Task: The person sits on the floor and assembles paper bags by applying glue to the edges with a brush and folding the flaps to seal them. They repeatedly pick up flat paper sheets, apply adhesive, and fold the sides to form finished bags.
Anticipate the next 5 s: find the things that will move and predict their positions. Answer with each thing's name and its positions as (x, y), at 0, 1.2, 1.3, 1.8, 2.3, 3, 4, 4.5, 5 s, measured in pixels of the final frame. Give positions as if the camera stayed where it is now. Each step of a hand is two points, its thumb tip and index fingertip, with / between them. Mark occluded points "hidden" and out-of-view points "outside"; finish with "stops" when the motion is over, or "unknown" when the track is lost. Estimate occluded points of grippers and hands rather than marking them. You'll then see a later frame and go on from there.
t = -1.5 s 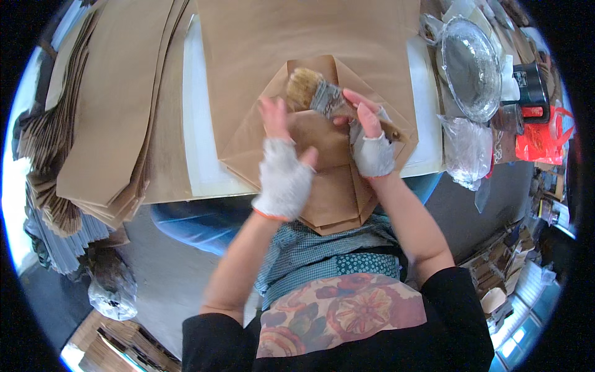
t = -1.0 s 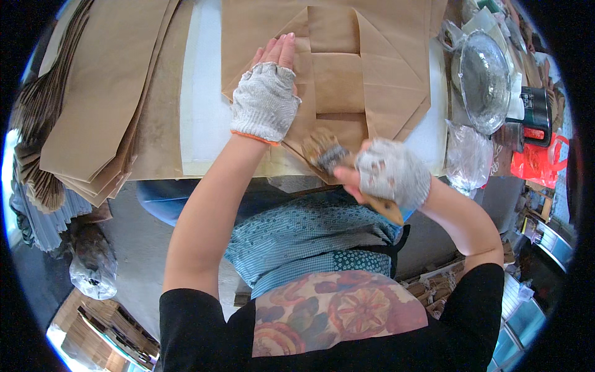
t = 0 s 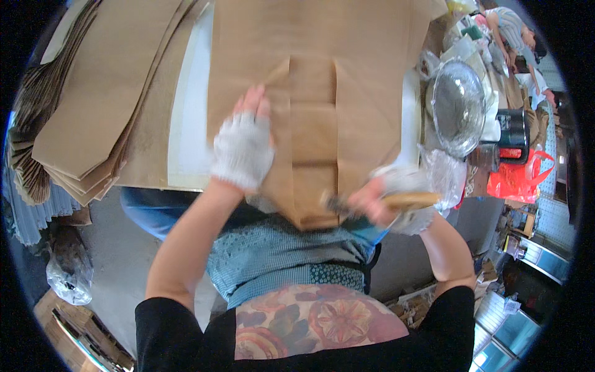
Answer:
wooden-handled glue brush: (372, 202) (451, 173) stops
brown paper bag: (311, 84) (313, 73) (306, 77) (302, 88) (305, 103) (293, 83) (293, 23) (97, 43) (108, 49)
brown paper bag: hidden hidden hidden hidden hidden hidden (321, 154) (315, 44) (340, 13)
left hand: (262, 128)/(265, 99) (254, 143)/(259, 121) (257, 133)/(257, 109) (244, 167)/(265, 141) (253, 202)/(283, 192) (279, 143)/(279, 128) (231, 138)/(247, 113) (55, 155)/(58, 158) (219, 56)/(218, 37)
right hand: (362, 193)/(363, 199) (451, 183)/(454, 166) (412, 156)/(412, 138) (372, 159)/(365, 140) (362, 211)/(358, 205) (336, 142)/(348, 139) (391, 133)/(384, 133) (376, 161)/(376, 150) (392, 105)/(396, 99)

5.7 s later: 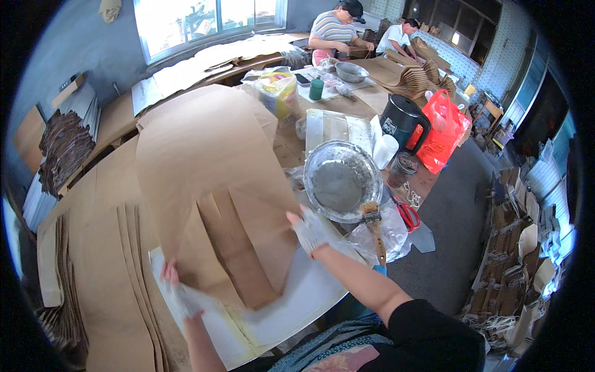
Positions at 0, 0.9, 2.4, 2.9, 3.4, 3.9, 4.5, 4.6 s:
wooden-handled glue brush: (376, 231) (376, 231) (376, 231) (376, 231) (376, 231) (376, 231) (379, 196) (375, 188)
brown paper bag: (216, 191) (228, 234) (239, 266) (250, 276) (255, 283) (249, 275) (239, 246) (238, 248)
left hand: (176, 271)/(173, 258) (237, 329)/(218, 316) (236, 300)/(238, 303) (267, 321)/(266, 313) (260, 341)/(258, 318) (275, 327)/(269, 321) (264, 343)/(259, 334) (264, 344)/(258, 332)
right hand: (288, 214)/(298, 203) (305, 276)/(302, 257) (289, 287)/(284, 283) (310, 292)/(308, 285) (332, 296)/(325, 291) (316, 305)/(319, 296) (374, 206)/(372, 197) (369, 192)/(371, 188)

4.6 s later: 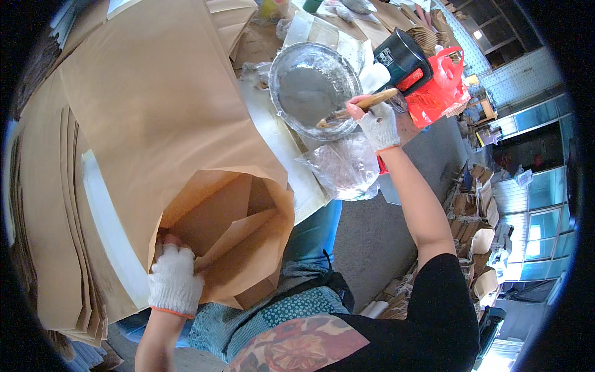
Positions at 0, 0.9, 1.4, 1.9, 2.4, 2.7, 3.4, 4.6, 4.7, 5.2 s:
wooden-handled glue brush: (356, 109) (328, 127) (213, 247) (290, 178) (266, 194) (226, 242) (273, 134) (245, 228) (241, 244) (275, 263)
brown paper bag: (177, 149) (185, 166) (183, 184) (184, 184) (181, 183) (186, 183) (188, 180) (188, 198) (187, 192) (188, 190)
left hand: (192, 276)/(186, 259) (177, 263)/(174, 254) (174, 241)/(170, 229) (184, 257)/(182, 238) (198, 240)/(188, 231) (186, 215)/(181, 214) (182, 210)/(182, 208) (178, 235)/(160, 206) (176, 230)/(158, 200) (165, 210)/(153, 187)
right hand: (348, 112)/(351, 109) (329, 109)/(325, 120) (206, 249)/(204, 243) (282, 177)/(274, 176) (261, 197)/(258, 188) (220, 240)/(218, 238) (293, 132)/(279, 126) (247, 225)/(236, 221) (248, 241)/(239, 237) (279, 265)/(283, 264)

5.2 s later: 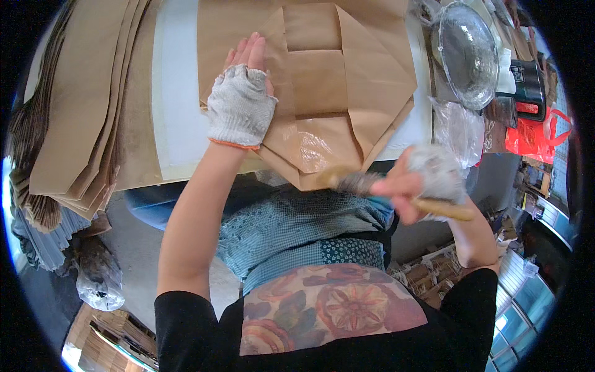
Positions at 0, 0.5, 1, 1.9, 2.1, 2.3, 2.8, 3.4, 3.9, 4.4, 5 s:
wooden-handled glue brush: (390, 191) (358, 176) (360, 61) (470, 132) stops
brown paper bag: (307, 60) (309, 60) (307, 42) (305, 25) (307, 32) (298, 39) (304, 58) (296, 58) (294, 59) (306, 47) outside
brown paper bag: hidden hidden hidden hidden hidden hidden (313, 201) (313, 201) (313, 201) (313, 201) (329, 32)
left hand: (262, 71)/(264, 37) (260, 75)/(263, 47) (269, 121)/(267, 90) (257, 115)/(255, 82) (256, 98)/(248, 66) (251, 107)/(247, 86) (263, 159)/(294, 135) (287, 124)/(280, 124) (347, 144)/(356, 100) (259, 150)/(261, 110) (89, 89)/(83, 81)
right hand: (388, 194)/(389, 194) (337, 176)/(346, 197) (356, 48)/(354, 60) (471, 148)/(474, 123) (406, 101)/(406, 78) (375, 84)/(377, 75) (382, 146)/(368, 118) (360, 121)/(367, 116) (348, 99)/(360, 92) (384, 129)/(391, 93) (407, 88)/(412, 77)

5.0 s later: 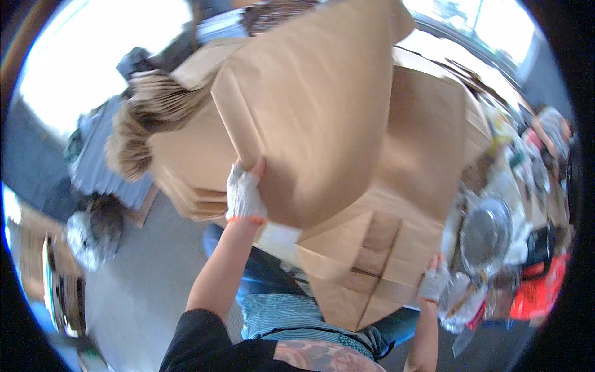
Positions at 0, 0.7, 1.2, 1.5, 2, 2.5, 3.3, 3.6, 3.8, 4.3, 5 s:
wooden-handled glue brush: (467, 293) (467, 293) (467, 293) (467, 293) (467, 293) (467, 293) (467, 293) (467, 293) (467, 293) (467, 293) (488, 259)
brown paper bag: (307, 112) (239, 131) stops
brown paper bag: (395, 209) (376, 207) (373, 216) (385, 191) (394, 180) (390, 177) (390, 174) (375, 195) (372, 191) stops
left hand: (261, 160)/(256, 149) (327, 220)/(326, 206) (335, 287)/(353, 251) (321, 264)/(325, 236) (333, 221)/(329, 220) (349, 246)/(354, 241) (330, 274)/(334, 267) (334, 271)/(334, 258) (316, 264)/(324, 249) (317, 273)/(321, 272) (317, 278)/(328, 264)
right hand: (432, 261)/(438, 253) (400, 258)/(404, 242) (358, 295)/(363, 259) (410, 268)/(411, 261) (379, 246)/(383, 243) (360, 269)/(360, 265) (392, 274)/(391, 272) (372, 286)/(381, 279) (427, 282)/(423, 284) (432, 307)/(433, 297) (486, 253)/(486, 256)

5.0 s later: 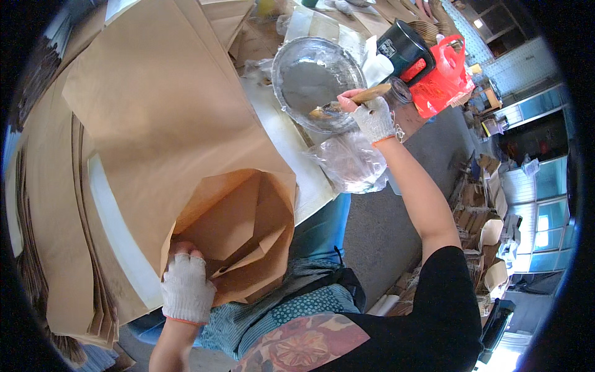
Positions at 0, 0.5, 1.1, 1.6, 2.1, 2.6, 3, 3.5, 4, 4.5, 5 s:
wooden-handled glue brush: (350, 102) (347, 105) (240, 234) (282, 202) (233, 226) (252, 232) (276, 221) (246, 140) (193, 176) (232, 204) (265, 272)
brown paper bag: (181, 149) (184, 154) (184, 181) (192, 189) (188, 186) (195, 183) (199, 182) (186, 185) (187, 198) (185, 200) (188, 186)
left hand: (206, 282)/(198, 264) (208, 277)/(207, 269) (187, 263)/(183, 244) (190, 257)/(186, 236) (208, 272)/(192, 245) (203, 220)/(199, 214) (191, 215)/(191, 212) (200, 199)/(200, 191) (222, 212)/(171, 193) (188, 247)/(166, 221) (170, 205)/(151, 181)
right hand: (341, 100)/(345, 101) (341, 93)/(344, 108) (232, 238)/(227, 227) (267, 209)/(268, 203) (232, 230)/(230, 224) (238, 235)/(237, 231) (272, 216)/(281, 215) (266, 133)/(254, 126) (197, 162)/(189, 159) (236, 191)/(226, 190) (275, 273)/(253, 280)

